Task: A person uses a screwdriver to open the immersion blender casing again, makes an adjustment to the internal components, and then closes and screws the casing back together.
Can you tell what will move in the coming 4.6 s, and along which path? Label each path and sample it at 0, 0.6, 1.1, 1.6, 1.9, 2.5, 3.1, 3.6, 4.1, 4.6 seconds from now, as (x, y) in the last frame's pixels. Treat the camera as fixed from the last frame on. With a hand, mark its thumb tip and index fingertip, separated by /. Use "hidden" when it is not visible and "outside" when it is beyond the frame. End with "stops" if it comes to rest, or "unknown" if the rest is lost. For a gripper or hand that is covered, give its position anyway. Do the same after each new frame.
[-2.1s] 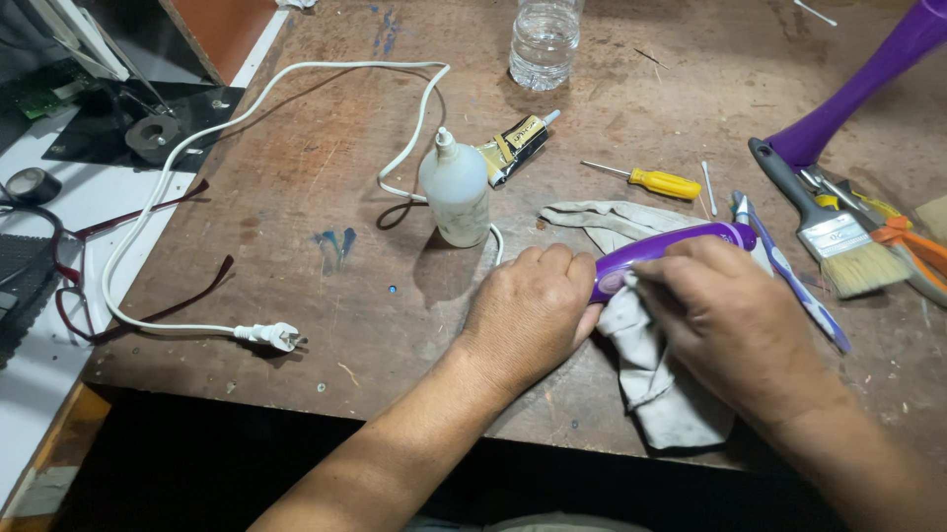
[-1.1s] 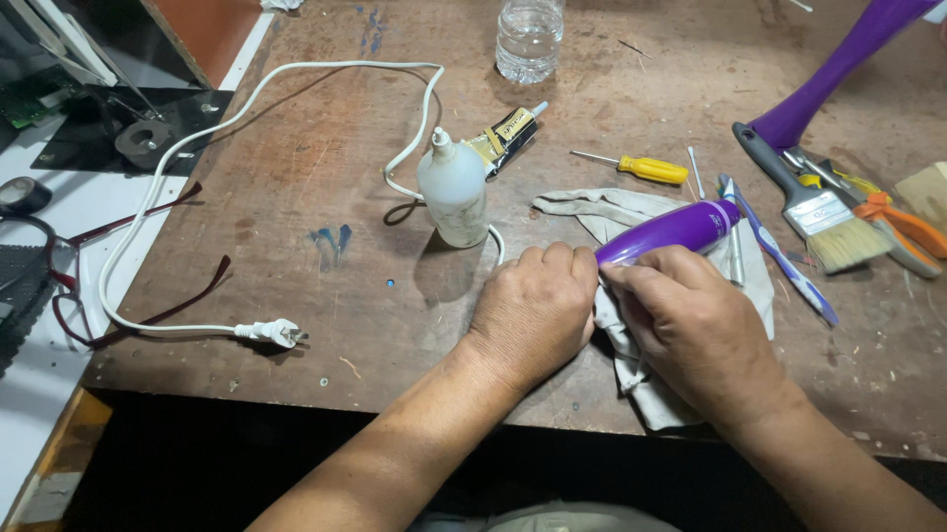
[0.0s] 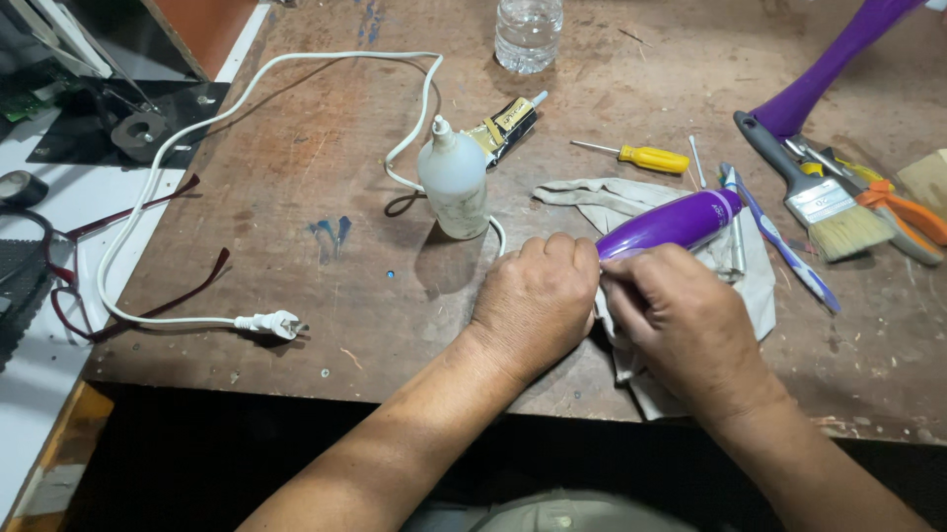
purple immersion blender body: (639, 233) (636, 237) (640, 231) (641, 231) (638, 230) (640, 234) (639, 232) (638, 243) (659, 220) (633, 234)
light grey cloth rag: (621, 332) (642, 325) (629, 325) (628, 319) (639, 317) (636, 317) (653, 311) (689, 289) (759, 289) (654, 309)
left hand: (571, 274)/(575, 270) (594, 275)/(576, 269) (589, 280)/(575, 271) (588, 284)/(577, 270) (589, 284)/(576, 269) (588, 274)/(575, 271) (600, 291)/(575, 270) (594, 281)/(578, 269) (583, 281)/(576, 271) (601, 289)/(572, 268)
right hand: (611, 285)/(607, 267) (652, 254)/(660, 253) (623, 257)/(628, 250) (627, 263)/(624, 250) (664, 255)/(663, 241) (651, 275)/(655, 263) (673, 240)/(668, 225) (721, 229)/(703, 196) (611, 283)/(600, 246) (674, 263)/(668, 219)

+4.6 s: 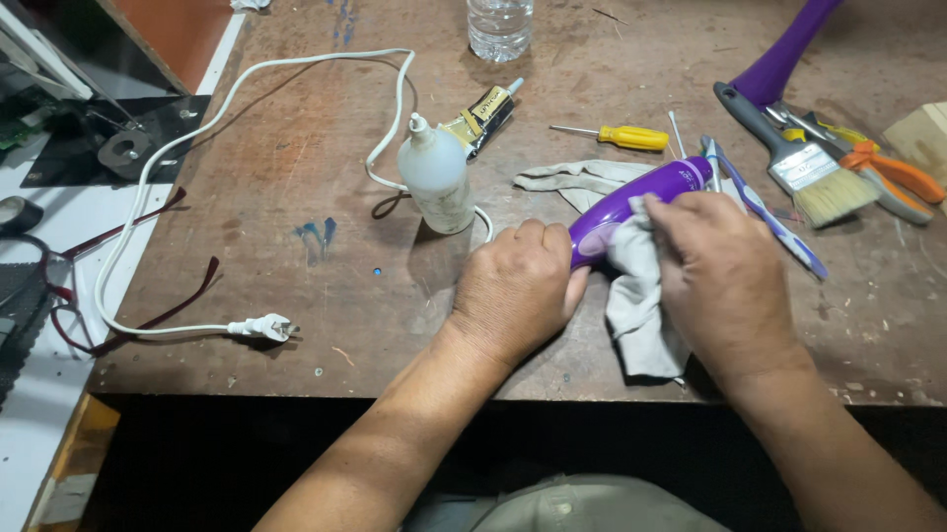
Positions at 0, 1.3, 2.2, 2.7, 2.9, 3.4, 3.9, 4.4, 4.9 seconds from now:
purple immersion blender body: (611, 214) (606, 207) (600, 209) (590, 211) (596, 201) (599, 206) (598, 211) (600, 210) (609, 209)
light grey cloth rag: (636, 288) (728, 247) (695, 248) (631, 279) (699, 238) (705, 241) (698, 248) (696, 247) (706, 244)
left hand: (585, 272)/(553, 253) (573, 296)/(571, 222) (567, 220)/(575, 202) (562, 217)/(569, 206) (562, 216)/(568, 202) (564, 218)/(578, 204) (554, 206)/(575, 205) (548, 209)/(571, 208) (548, 220)/(568, 222)
right hand: (654, 241)/(644, 197) (599, 242)/(593, 211) (572, 276)/(556, 247) (658, 221)/(642, 194) (578, 268)/(557, 238) (579, 275)/(556, 241) (561, 288)/(542, 261) (572, 281)/(555, 247) (583, 280)/(556, 234)

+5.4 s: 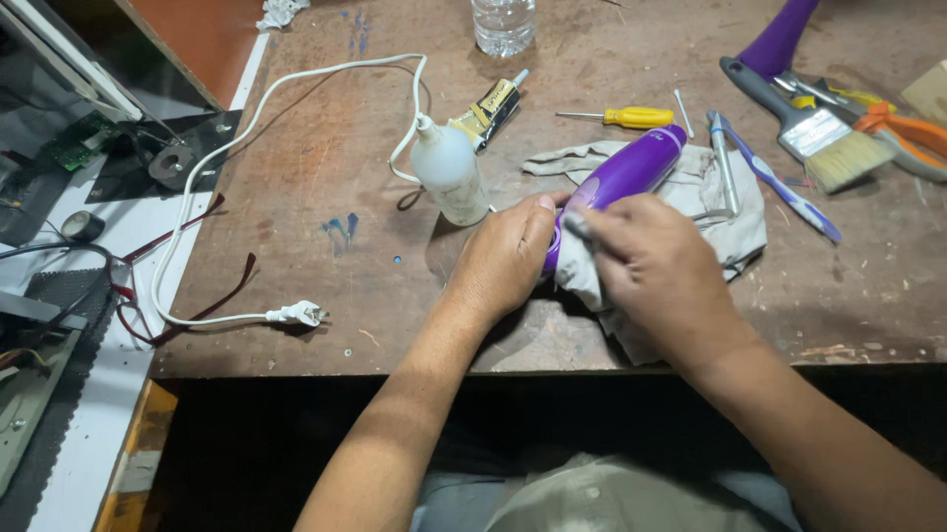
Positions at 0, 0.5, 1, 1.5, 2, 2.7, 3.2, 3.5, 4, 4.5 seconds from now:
purple immersion blender body: (610, 183) (613, 199) stops
light grey cloth rag: (695, 207) (630, 281) (639, 294) (610, 296) (624, 314) (635, 309) (640, 302) (633, 299) (653, 274) (628, 280)
translucent squeeze bottle: (448, 171) (448, 171) (448, 171) (436, 171) (728, 247) (713, 249) (715, 241) (709, 259) (664, 25) (666, 25)
left hand: (544, 199)/(573, 197) (568, 209)/(571, 192) (610, 274)/(611, 281) (526, 309)/(548, 309) (562, 318)/(587, 314) (583, 330)/(612, 278) (594, 335)/(620, 279) (601, 326)/(616, 275) (566, 341)/(583, 310) (490, 299)/(512, 277)
right hand: (596, 250)/(570, 214) (641, 269)/(622, 256) (625, 241)/(601, 244) (441, 222)/(451, 169) (755, 304)/(682, 199) (776, 281)/(684, 197) (772, 278)/(695, 191) (755, 294)/(667, 212) (644, 54)/outside (637, 238)/(597, 184)

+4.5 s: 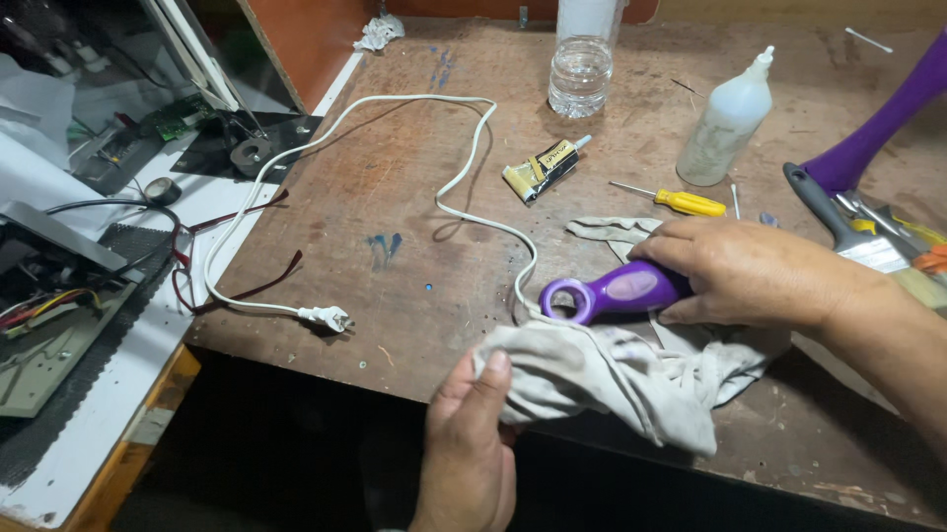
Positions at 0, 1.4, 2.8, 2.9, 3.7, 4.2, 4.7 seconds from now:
purple immersion blender body: (645, 287) (742, 429) (765, 447) (788, 446) (802, 477) (776, 484) (684, 386)
light grey cloth rag: (644, 366) (718, 301) (713, 311) (724, 304) (736, 311) (727, 325) (713, 339)
left hand: (507, 352)/(532, 335) (674, 348)/(677, 298) (686, 426)/(703, 364) (700, 459)/(720, 386) (728, 437)/(758, 391) (691, 447)/(701, 391) (706, 519)/(739, 467)
right hand: (663, 322)/(634, 260) (695, 454)/(653, 400) (726, 495)/(661, 424) (752, 482)/(701, 447) (784, 492)/(703, 452) outside/(666, 416) (658, 516)/(673, 395)

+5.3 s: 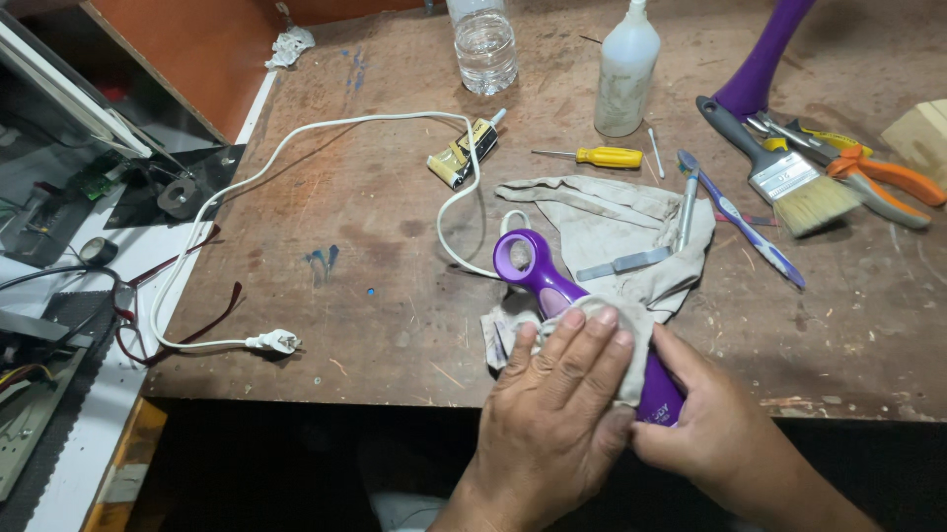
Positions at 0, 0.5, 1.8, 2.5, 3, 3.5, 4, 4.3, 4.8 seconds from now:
purple immersion blender body: (599, 343) (620, 359) (602, 339) (616, 360) (610, 365) (622, 370) (574, 326) (559, 316) (610, 381)
left hand: (631, 407)/(630, 337) (597, 388)/(596, 318) (606, 388)/(618, 373) (576, 354)/(583, 321) (566, 362)/(574, 335) (595, 386)/(602, 357) (630, 423)/(659, 394) (651, 430)/(661, 386) (583, 370)/(601, 327)
right hand: (635, 429)/(616, 317) (627, 436)/(633, 326) (630, 438)/(626, 330) (626, 438)/(624, 330) (625, 442)/(617, 333) (629, 441)/(631, 327) (615, 454)/(629, 325) (638, 448)/(646, 313) (607, 447)/(643, 309)

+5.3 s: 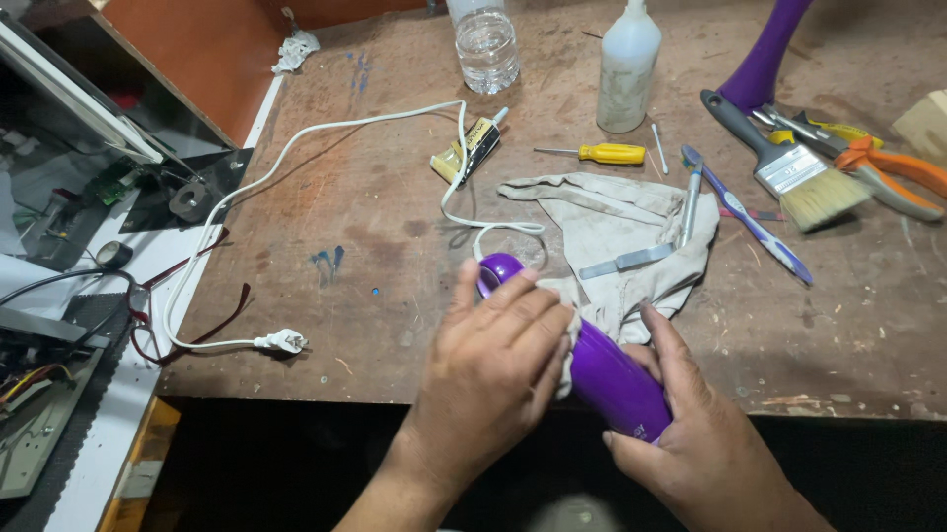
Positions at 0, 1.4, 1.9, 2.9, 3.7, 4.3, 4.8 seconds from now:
purple immersion blender body: (598, 366) (626, 357) (613, 327) (574, 175) (579, 197) stops
light grey cloth rag: (614, 269) (618, 273) (619, 276) (555, 253) stops
left hand: (570, 341)/(576, 314) (655, 413)/(657, 345) (633, 422)/(657, 407) (538, 210)/(533, 151) (543, 235)/(536, 181) (561, 211)/(535, 182) (560, 214)/(539, 179)
right hand: (609, 447)/(643, 303) (711, 317)/(620, 308) (697, 315)/(628, 305) (627, 210)/(599, 135) (657, 226)/(637, 162) (608, 198)/(607, 174) (631, 188)/(609, 167)

